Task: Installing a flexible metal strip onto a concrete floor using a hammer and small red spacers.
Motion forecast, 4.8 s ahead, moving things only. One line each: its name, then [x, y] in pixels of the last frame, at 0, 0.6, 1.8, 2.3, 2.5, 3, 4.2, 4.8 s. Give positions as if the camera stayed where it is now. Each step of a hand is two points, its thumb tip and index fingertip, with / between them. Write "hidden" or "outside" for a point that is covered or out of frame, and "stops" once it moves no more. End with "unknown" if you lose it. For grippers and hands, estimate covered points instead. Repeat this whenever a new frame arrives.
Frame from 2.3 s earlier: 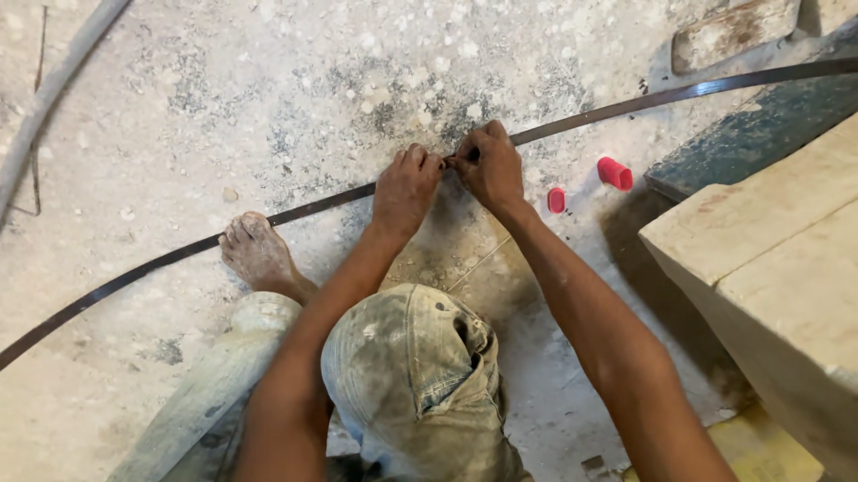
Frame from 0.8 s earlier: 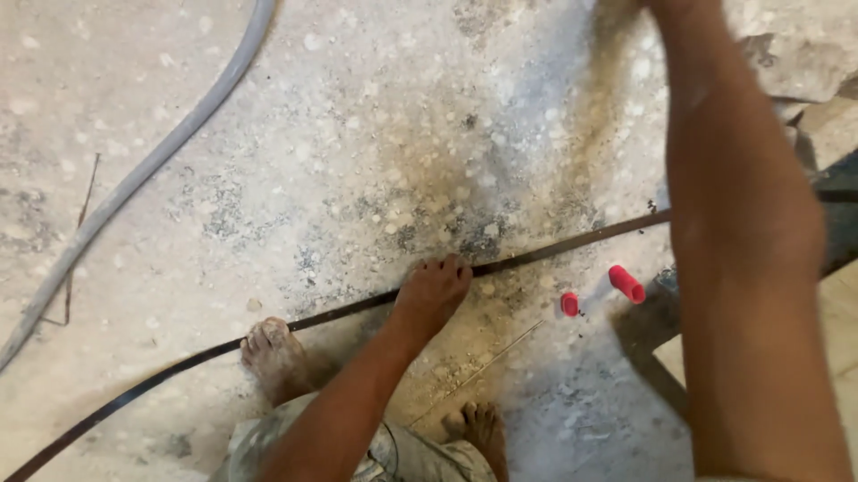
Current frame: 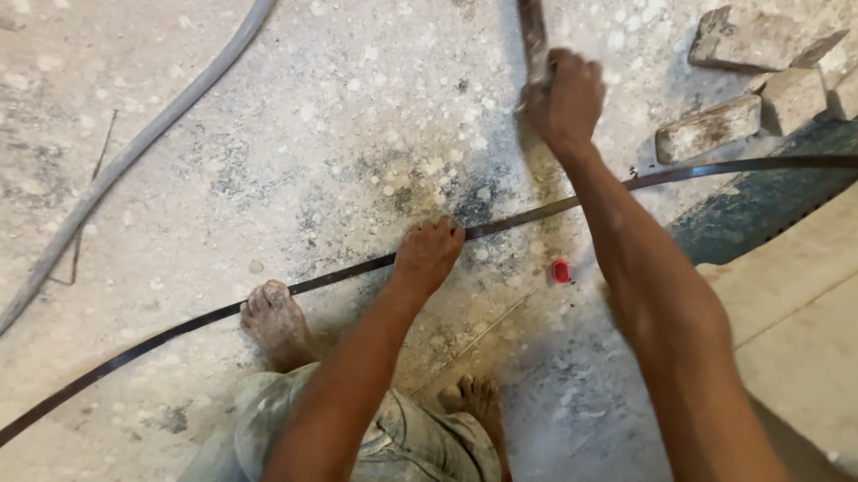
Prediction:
dusty hammer with wooden handle: [535, 54] [481, 109] [481, 109] [462, 102] [439, 107] [420, 264] [406, 293] [398, 295]
long dark flexible metal strip: [468, 233] [458, 237] [449, 245] [448, 244] [451, 244] [439, 243] [440, 233] [434, 237]
left hand: [444, 244]/[450, 232] [445, 242]/[448, 236] [432, 190]/[434, 175] [434, 110]/[470, 75] [425, 110]/[440, 89] [416, 286]/[404, 292] [412, 316]/[400, 318] [410, 309]/[398, 315]
right hand: [532, 86]/[546, 64] [460, 243]/[464, 236] [464, 241]/[469, 239] [462, 240]/[467, 239] [464, 241]/[471, 242] [450, 239]/[459, 238] [456, 226]/[465, 228] [456, 233]/[466, 228]

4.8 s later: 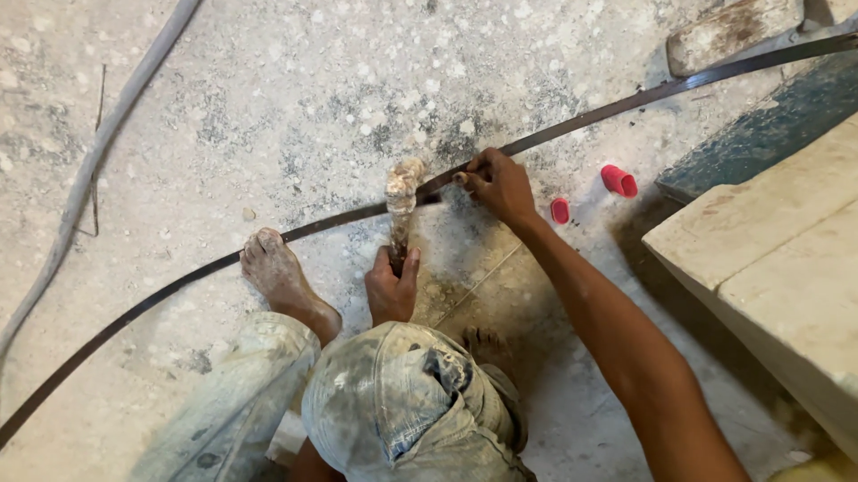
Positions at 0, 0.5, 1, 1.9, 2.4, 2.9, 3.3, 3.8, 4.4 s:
dusty hammer with wooden handle: [399, 230] [376, 178] [392, 167] [394, 168] [396, 169] [396, 168] [397, 169] [396, 165] [404, 160]
long dark flexible metal strip: [440, 181] [429, 186] [432, 187] [424, 186] stops
left hand: [415, 249]/[405, 258] [401, 206]/[380, 222] [412, 196]/[380, 198] [407, 191]/[383, 198] stops
right hand: [463, 175]/[473, 170] [455, 184]/[458, 171] [452, 189]/[457, 177] [442, 187]/[447, 177] [432, 185]/[435, 180] [432, 188]/[439, 175] [433, 190]/[437, 179] [430, 191]/[437, 181] [431, 187]/[447, 174]

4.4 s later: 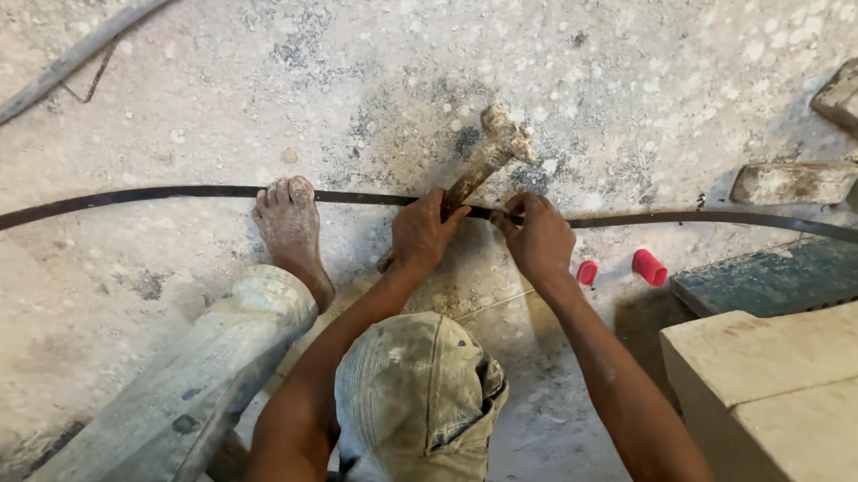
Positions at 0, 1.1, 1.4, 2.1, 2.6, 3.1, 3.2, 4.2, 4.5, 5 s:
right hand: [495, 217]/[514, 211] [496, 219]/[502, 204] [498, 220]/[501, 205] [509, 222]/[516, 206] [508, 221]/[516, 209] [508, 225]/[515, 206] [507, 226]/[514, 208] [515, 215]/[529, 208] stops

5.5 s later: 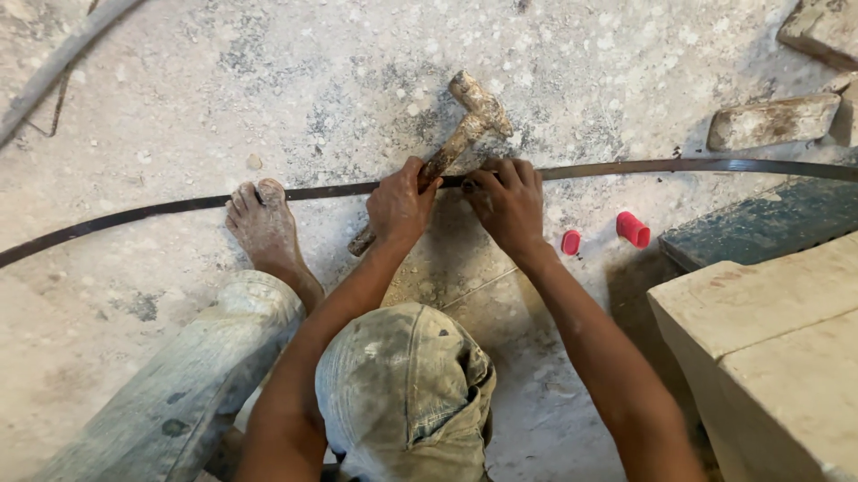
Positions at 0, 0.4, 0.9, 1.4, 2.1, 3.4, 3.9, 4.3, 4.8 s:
dusty hammer with wooden handle: [445, 155] [445, 154] [443, 151] [446, 148] [447, 153] [461, 212] [466, 209] [454, 212] [464, 216]
long dark flexible metal strip: [454, 181] [456, 181] [457, 179] [461, 177] [462, 178] [478, 176] [478, 183] stops
left hand: [442, 181]/[422, 173] [440, 183]/[420, 174] [438, 181]/[418, 172] [439, 179]/[418, 170] [441, 175]/[420, 169] [441, 251]/[424, 236] [447, 239]/[419, 244] [435, 242]/[408, 240] [438, 239]/[407, 240]
right hand: [469, 196]/[473, 175] [470, 193]/[474, 173] [532, 176]/[544, 174] [530, 172]/[543, 172] [480, 223]/[487, 202] [419, 248]/[427, 247] [423, 253]/[436, 228] stops

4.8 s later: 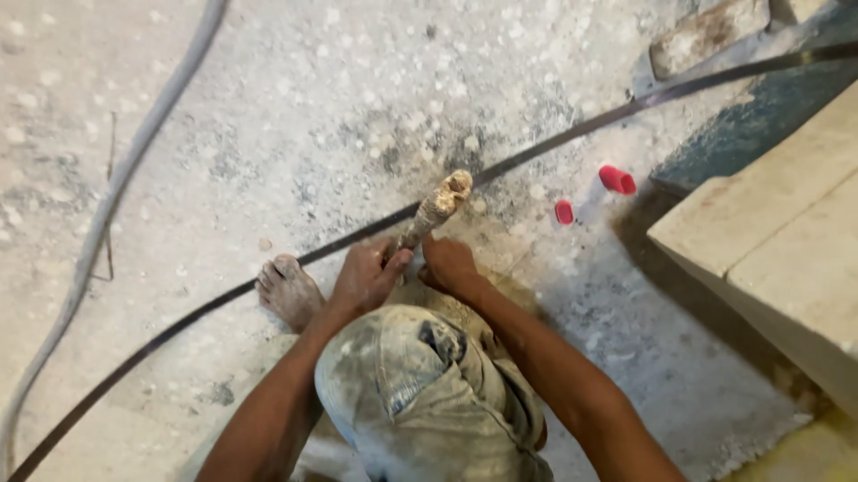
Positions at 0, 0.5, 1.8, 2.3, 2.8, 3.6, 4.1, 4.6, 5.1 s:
dusty hammer with wooden handle: [426, 221] [459, 159] [472, 174] [424, 229] [428, 249] [396, 191] stops
small metal nut: [431, 187] [431, 187] [431, 187] [431, 187] [431, 187] [431, 187] [439, 190] [447, 194] [455, 197]
left hand: [406, 247]/[389, 257] [443, 199]/[437, 181] [452, 201]/[445, 188] [412, 256]/[389, 255] [421, 273]/[394, 266] [403, 220]/[379, 221] stops
right hand: [427, 269]/[431, 235] [435, 268]/[435, 212] [416, 266]/[412, 238] [420, 275]/[420, 239] [411, 263]/[410, 227] [418, 266]/[412, 224] [470, 234]/[479, 223] [445, 204]/[455, 191] [444, 201]/[456, 192]

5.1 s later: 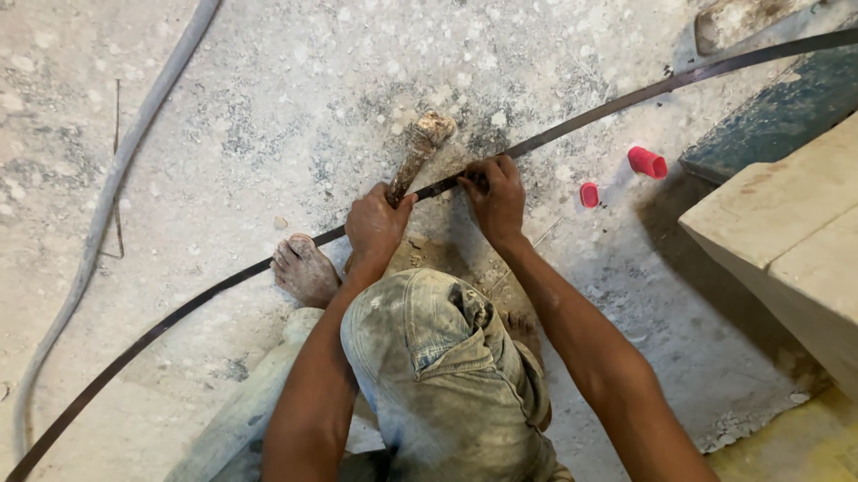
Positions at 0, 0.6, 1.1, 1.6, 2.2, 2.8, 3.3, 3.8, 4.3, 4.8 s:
dusty hammer with wooden handle: [409, 169] [411, 168] [413, 172] [469, 220] [465, 199] [496, 176] [479, 141] [497, 169] [503, 167] [467, 174]
long dark flexible metal strip: [453, 181] [457, 181] [459, 183] [468, 181] [476, 186] [484, 178] [482, 182] stops
left hand: [415, 197]/[389, 200] [417, 198]/[389, 202] [416, 200]/[390, 199] [447, 239]/[423, 223] [448, 222]/[431, 208] [481, 197]/[471, 180] [474, 187]/[450, 170] [478, 195]/[466, 183] [475, 198]/[477, 174] [446, 205]/[422, 200]
right hand: [459, 180]/[472, 171] [456, 190]/[486, 171] [435, 234]/[427, 202] [428, 249]/[427, 221] [424, 251]/[424, 220] [427, 256]/[429, 223] [430, 266]/[433, 210] [426, 263]/[429, 225] [427, 260]/[429, 220] [431, 246]/[430, 218]

